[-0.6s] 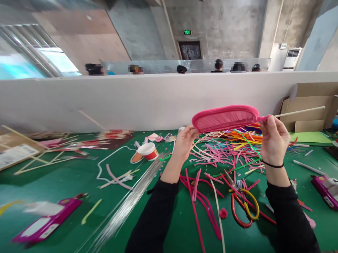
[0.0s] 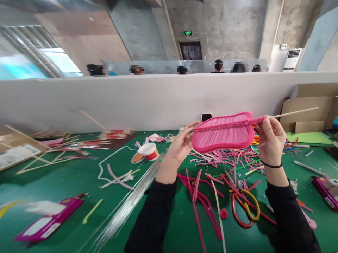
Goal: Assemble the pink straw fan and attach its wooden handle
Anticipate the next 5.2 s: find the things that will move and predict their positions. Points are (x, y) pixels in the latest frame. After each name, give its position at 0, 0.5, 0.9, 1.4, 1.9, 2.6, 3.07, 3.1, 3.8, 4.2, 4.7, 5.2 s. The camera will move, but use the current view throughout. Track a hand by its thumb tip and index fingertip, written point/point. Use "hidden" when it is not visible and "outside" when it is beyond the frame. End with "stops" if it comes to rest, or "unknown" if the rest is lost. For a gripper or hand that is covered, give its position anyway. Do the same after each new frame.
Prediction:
pink fan with wooden handle: (224, 132) (221, 123) (224, 127) (228, 128) (225, 148) (218, 163) (213, 166) (213, 166) (153, 145) (196, 164) (210, 166) (213, 167)
long pink pipe cleaner: (249, 202) (249, 202) (249, 202) (249, 202) (249, 202) (249, 202) (249, 202) (249, 202) (216, 192) (247, 179) (235, 183) (234, 183)
left hand: (194, 129)/(199, 123) (194, 128)/(196, 129) (200, 131)/(195, 126) (204, 136)/(202, 139) (204, 133)/(200, 124) (218, 145)/(220, 143) (216, 141)/(218, 144) (215, 139)/(216, 143) (136, 122)/(140, 125) (195, 130)/(197, 131) (212, 140)/(214, 138) (217, 143)/(218, 141)
right hand: (265, 120)/(265, 119) (267, 119)/(265, 120) (264, 121)/(264, 122) (266, 120)/(265, 118) (242, 127)/(242, 127) (216, 143)/(217, 143) (218, 143)/(219, 130) (218, 144)/(219, 129) (190, 182)/(191, 183) (212, 142)/(213, 137) (220, 149)/(220, 147) (217, 151)/(219, 153)

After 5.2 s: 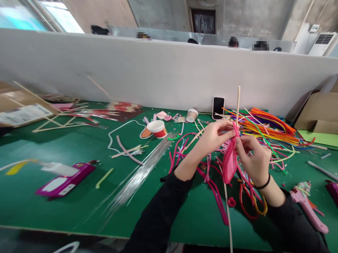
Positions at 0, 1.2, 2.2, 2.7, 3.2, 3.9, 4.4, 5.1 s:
pink fan with wooden handle: (230, 157) (228, 155) (233, 161) (235, 165) (240, 161) (234, 177) (234, 162) (241, 158)
long pink pipe cleaner: (243, 174) (243, 179) (281, 187) (250, 187) (247, 179) (242, 178) (242, 174) (243, 176)
left hand: (237, 132)/(238, 130) (244, 129)/(247, 125) (251, 137)/(255, 135) (255, 142)/(255, 139) (246, 161)/(241, 161) (249, 167)/(245, 164) (243, 147)/(241, 140) (243, 138)/(244, 140)
right hand: (236, 141)/(237, 143) (238, 142)/(239, 147) (257, 143)/(260, 148) (256, 136)/(256, 140) (240, 156)/(237, 148) (243, 159)/(237, 161) (246, 143)/(242, 144) (248, 143)/(240, 142)

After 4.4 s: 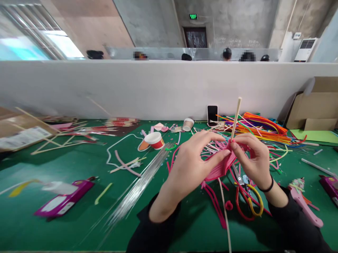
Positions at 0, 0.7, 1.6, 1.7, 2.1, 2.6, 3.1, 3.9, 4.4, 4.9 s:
pink fan with wooden handle: (222, 163) (229, 159) (231, 159) (235, 158) (238, 160) (241, 157) (255, 155) (238, 156) (225, 174) (231, 149)
long pink pipe cleaner: (236, 176) (239, 177) (236, 147) (237, 144) (238, 143) (245, 142) (261, 136) (239, 146) (239, 149) (237, 146)
left hand: (229, 149)/(227, 143) (229, 141)/(231, 142) (233, 138)/(227, 140) (232, 138)/(231, 137) (238, 144)/(238, 143) (247, 155)/(246, 138) (235, 151)/(252, 141) (238, 146)/(240, 146) (241, 152)/(241, 155) (240, 149)/(235, 147)
right hand: (232, 145)/(228, 146) (234, 145)/(227, 145) (236, 142)/(233, 144) (239, 140)/(236, 141) (240, 140)/(238, 143) (249, 138)/(246, 137) (264, 129)/(264, 132) (241, 147)/(239, 147) (242, 148)/(237, 150) (239, 145)/(237, 146)

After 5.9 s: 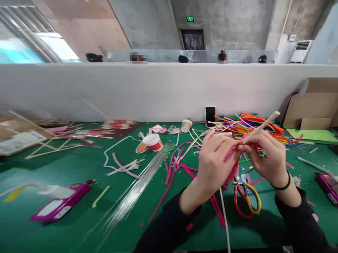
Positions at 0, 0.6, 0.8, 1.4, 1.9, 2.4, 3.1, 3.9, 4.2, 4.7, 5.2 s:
pink fan with wooden handle: (232, 162) (232, 170) (230, 172) (234, 152) (236, 158) (245, 161) (235, 167) (229, 177) (222, 185) (233, 196) (233, 176)
long pink pipe cleaner: (240, 146) (240, 151) (240, 152) (236, 149) (239, 147) (242, 157) (239, 148) (239, 148) (239, 155) (239, 164) (236, 159)
left hand: (243, 148)/(241, 145) (237, 154)/(243, 155) (240, 156)/(246, 154) (231, 151)/(239, 151) (240, 148)/(240, 148) (234, 156)/(246, 158) (236, 148)/(237, 153) (237, 152)/(241, 150) (241, 161)/(243, 159) (243, 167)/(243, 163) (237, 163)/(237, 166)
right hand: (241, 143)/(241, 146) (239, 154)/(237, 152) (240, 152)/(238, 154) (240, 151)/(236, 151) (241, 147)/(241, 149) (243, 158)/(240, 156) (246, 151)/(242, 148) (246, 150)/(241, 147) (248, 150)/(238, 153) (242, 158)/(238, 162) (239, 159)/(236, 160)

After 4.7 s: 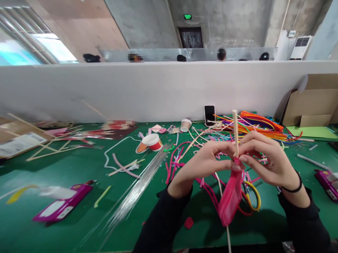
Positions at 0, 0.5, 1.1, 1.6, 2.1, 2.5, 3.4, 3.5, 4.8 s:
pink fan with wooden handle: (231, 194) (232, 174) (231, 165) (232, 147) (243, 174) (229, 157) (232, 151) (234, 152) (229, 171)
long pink pipe cleaner: (237, 162) (234, 157) (236, 146) (240, 155) (241, 154) (237, 152) (235, 158) (237, 153) (237, 145)
left hand: (241, 165)/(241, 162) (236, 161)/(236, 164) (236, 151)/(240, 147) (235, 153)/(243, 153) (244, 156)/(242, 153) (237, 154)/(241, 155) (234, 160)/(239, 163) (236, 156)/(240, 155) (240, 148)/(238, 146)
right hand: (240, 157)/(236, 160) (237, 158)/(234, 159) (239, 145)/(237, 147) (240, 155)/(236, 155) (239, 152)/(242, 153) (242, 155)/(239, 154) (242, 153)/(234, 156) (243, 151)/(236, 153) (235, 144)/(236, 144)

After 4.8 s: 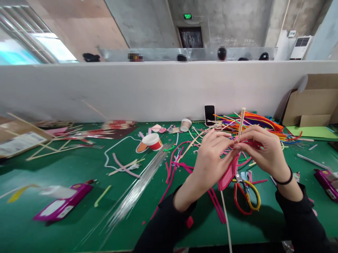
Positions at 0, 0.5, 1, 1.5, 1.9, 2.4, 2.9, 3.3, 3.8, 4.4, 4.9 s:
pink fan with wooden handle: (229, 170) (241, 159) (237, 155) (228, 166) (227, 165) (223, 169) (237, 164) (236, 159) (242, 166) (230, 163) (233, 153)
long pink pipe cleaner: (237, 145) (239, 142) (238, 143) (234, 143) (235, 142) (236, 149) (241, 143) (234, 140) (238, 140) (243, 143) (245, 142)
left hand: (240, 148)/(238, 146) (240, 146)/(238, 144) (235, 147)/(241, 143) (241, 145)/(238, 136) (241, 143)/(235, 145) (245, 155)/(235, 156) (244, 153)/(234, 142) (234, 143)/(236, 143) (240, 145)/(239, 144) (240, 149)/(240, 138) unknown
right hand: (235, 144)/(236, 144) (238, 139)/(238, 142) (239, 141)/(237, 144) (236, 144)/(233, 145) (238, 140)/(235, 141) (237, 148)/(234, 148) (241, 140)/(241, 143) (235, 139)/(235, 140) (237, 140)/(237, 143) (243, 141)/(243, 144) (245, 138)/(249, 143)

